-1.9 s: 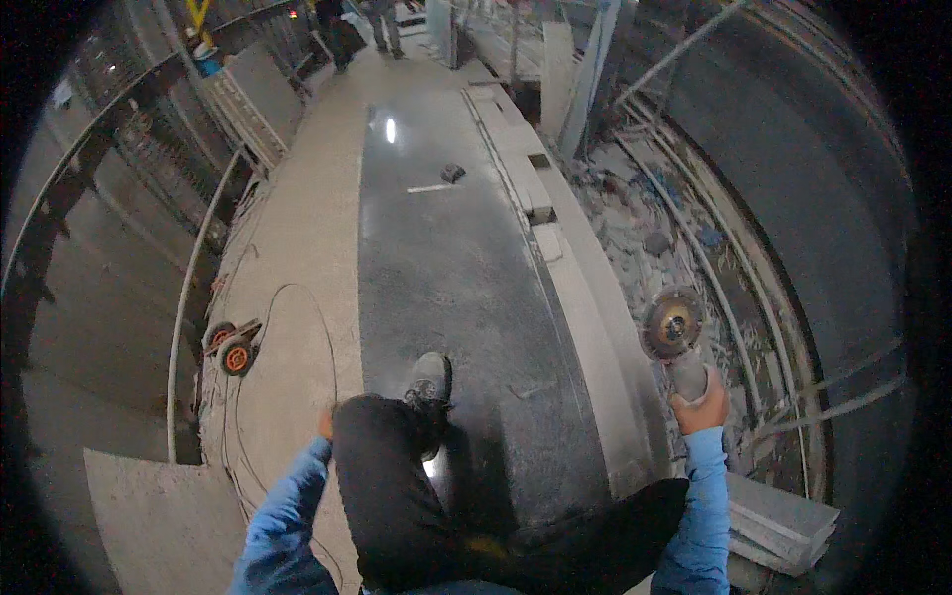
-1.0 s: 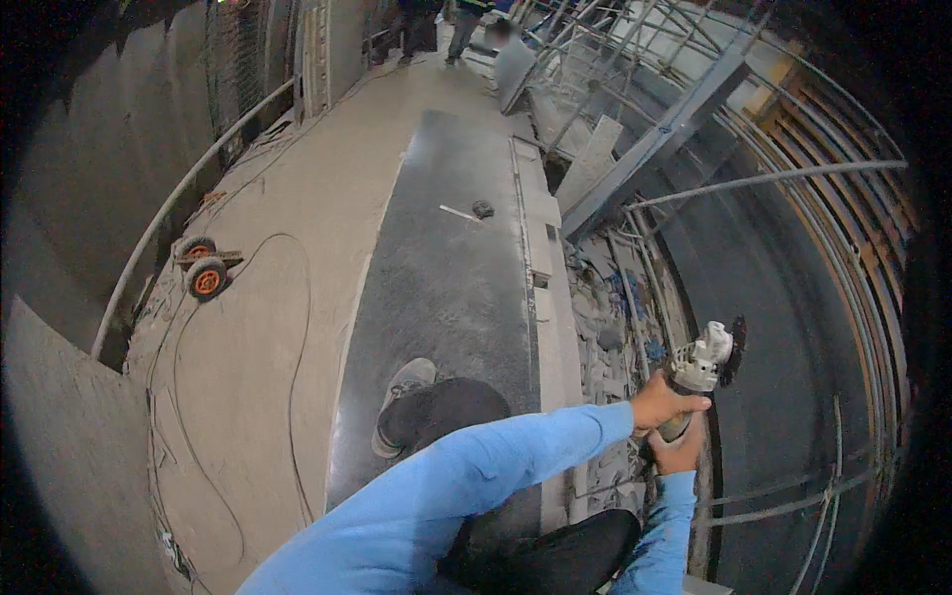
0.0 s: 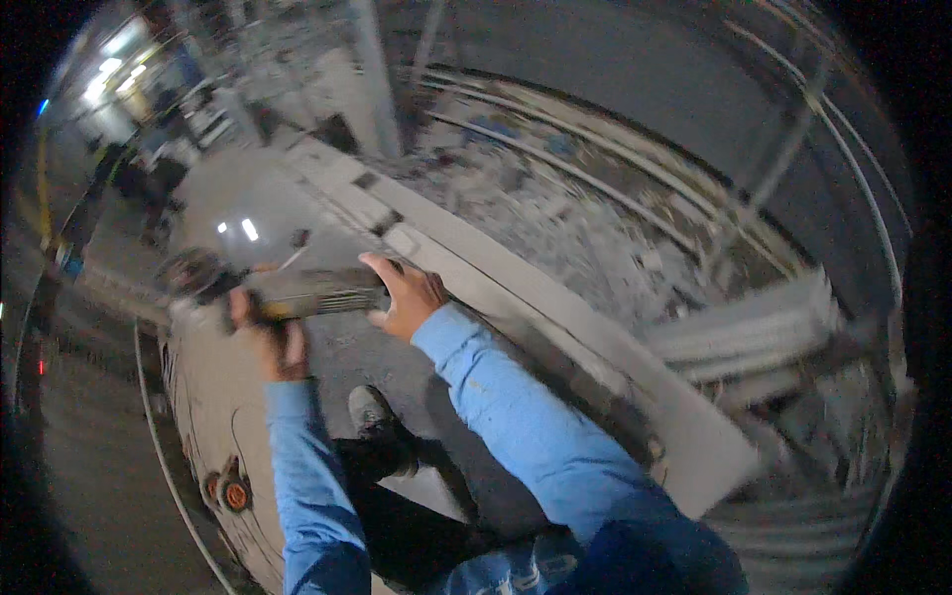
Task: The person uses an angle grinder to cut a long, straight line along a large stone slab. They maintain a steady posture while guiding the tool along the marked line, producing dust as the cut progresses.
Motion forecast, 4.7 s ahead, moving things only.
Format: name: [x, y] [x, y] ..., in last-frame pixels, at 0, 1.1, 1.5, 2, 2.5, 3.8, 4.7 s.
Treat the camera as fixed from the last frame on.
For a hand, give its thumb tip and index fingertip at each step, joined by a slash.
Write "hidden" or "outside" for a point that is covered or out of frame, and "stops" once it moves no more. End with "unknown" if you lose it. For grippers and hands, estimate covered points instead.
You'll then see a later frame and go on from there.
angle grinder: [275, 295] [440, 312] [503, 334] [491, 339] [492, 335] [396, 312] [387, 314]
left hand: [234, 297]/[254, 274] [437, 326]/[443, 302] [512, 344]/[516, 329] [446, 324]/[492, 330] [440, 319]/[481, 333] [175, 288]/[172, 274] [189, 292]/[190, 278]
right hand: [379, 309]/[380, 264] [467, 419]/[501, 344] [510, 395]/[546, 372] [514, 394]/[526, 400] [509, 391]/[531, 387] [412, 346]/[430, 322] [403, 347]/[420, 325]

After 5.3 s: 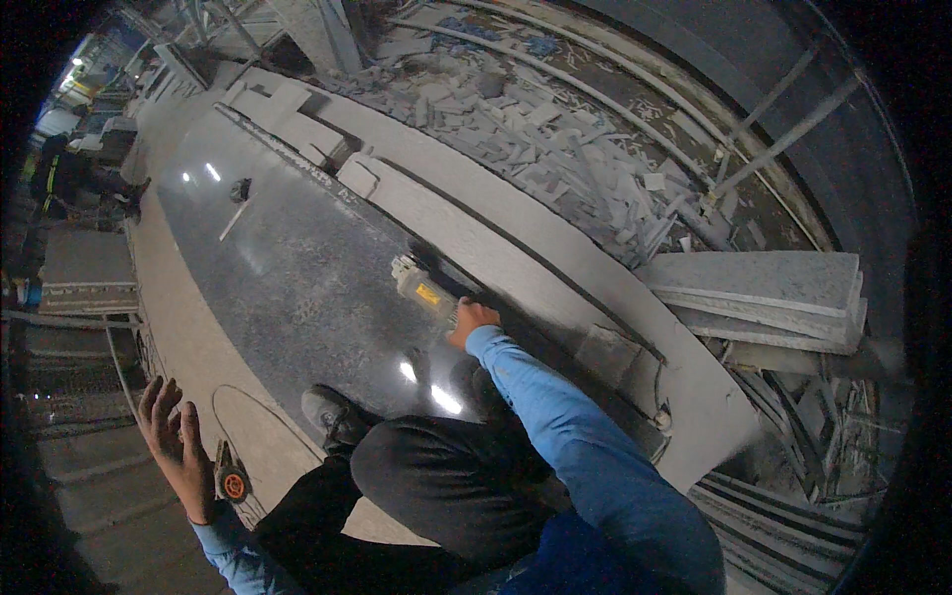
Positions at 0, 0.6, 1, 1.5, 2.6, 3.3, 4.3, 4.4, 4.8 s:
left hand: [182, 408]/[169, 385] [184, 408]/[174, 384] [186, 402]/[172, 378] [188, 413]/[174, 389] [192, 425]/[174, 397] [193, 435]/[175, 407] [196, 430]/[175, 401] [196, 430]/[176, 402] [211, 436]/[189, 408]

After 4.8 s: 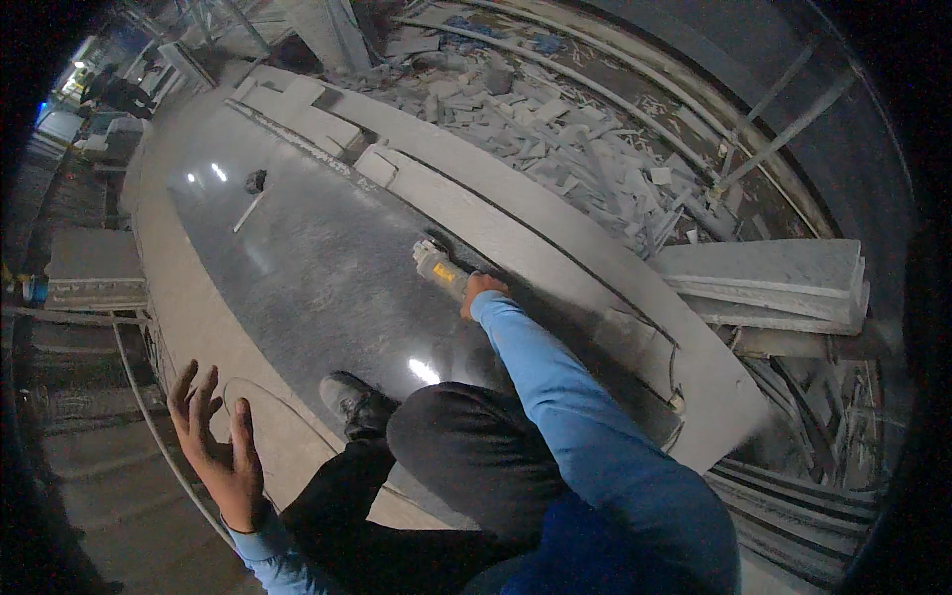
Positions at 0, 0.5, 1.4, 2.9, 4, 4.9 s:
angle grinder: [442, 271] [455, 283] [445, 272] [461, 288] stops
left hand: [235, 402]/[213, 372] [228, 395]/[205, 366] [270, 403]/[244, 368] [290, 411]/[263, 369] stops
right hand: [471, 307]/[480, 283] [484, 321]/[494, 295] [472, 310]/[481, 283] [490, 327]/[501, 294] stops

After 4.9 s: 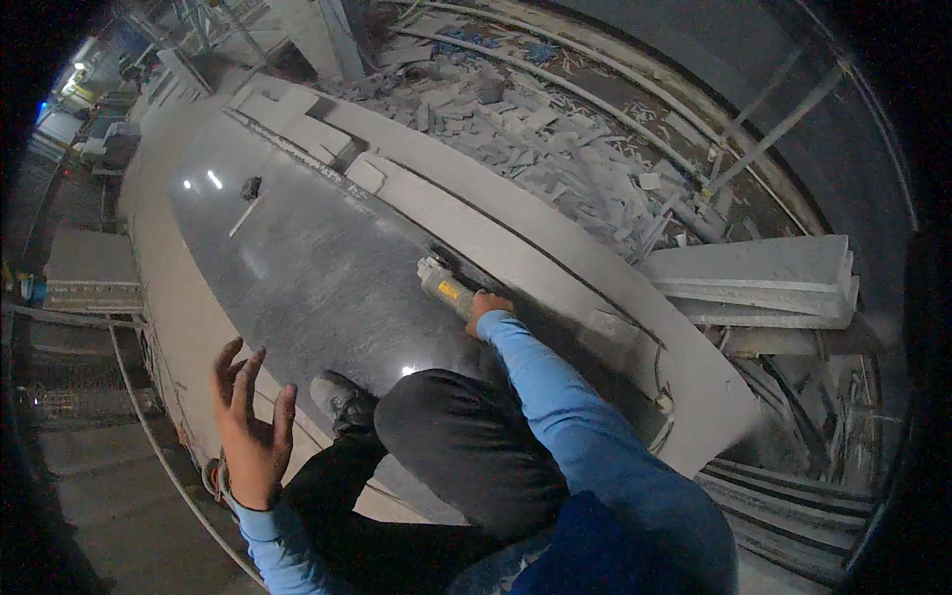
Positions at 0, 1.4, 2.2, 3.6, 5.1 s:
left hand: [287, 390]/[263, 353] [229, 399]/[204, 366] [247, 397]/[219, 365] [264, 400]/[235, 363] [261, 407]/[232, 370]

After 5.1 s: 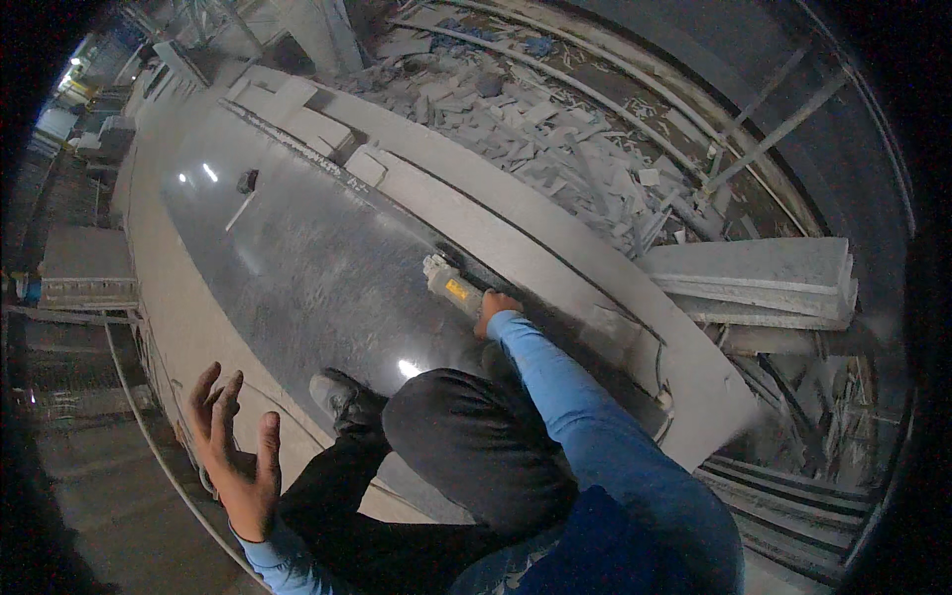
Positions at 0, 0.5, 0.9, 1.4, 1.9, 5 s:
left hand: [269, 415]/[238, 377] [291, 420]/[258, 380] [255, 390]/[228, 349] [294, 419]/[264, 379] [231, 383]/[206, 344] [331, 425]/[283, 378]

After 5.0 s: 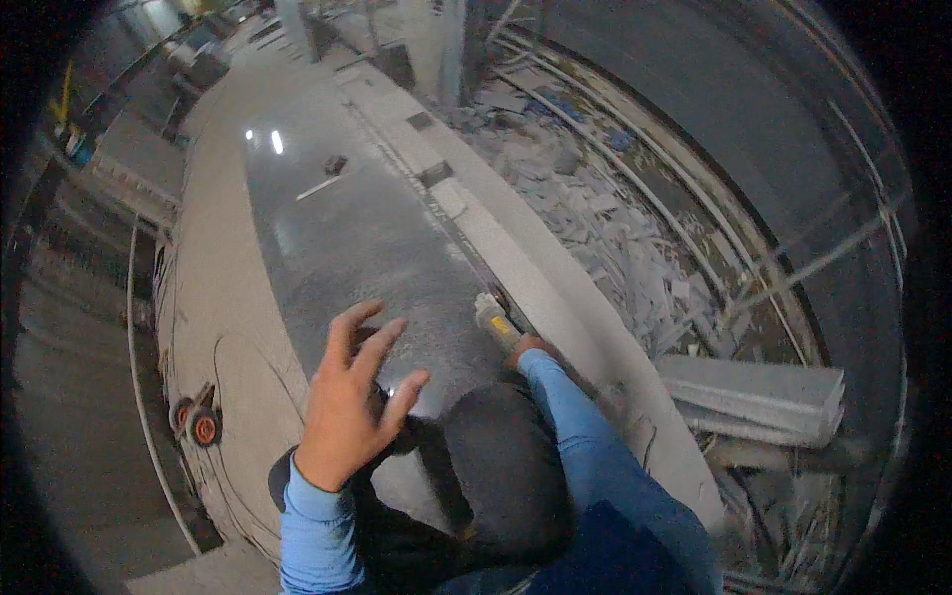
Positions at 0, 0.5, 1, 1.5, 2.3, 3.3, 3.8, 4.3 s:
angle grinder: [497, 321] [509, 348] [502, 336] [505, 345] [498, 334] [500, 334] [506, 355] [501, 340]
left hand: [419, 378]/[398, 325] [384, 388]/[375, 334] [411, 406]/[401, 358] [378, 380]/[369, 333] [397, 402]/[386, 356] [392, 398]/[382, 353] [366, 373]/[355, 322] [385, 391]/[377, 346]
right hand: [513, 361]/[527, 347] [525, 389]/[540, 370] [518, 373]/[530, 356] [522, 380]/[532, 366] [512, 373]/[527, 356] [514, 374]/[527, 356] [532, 388]/[541, 381] [519, 379]/[529, 363]

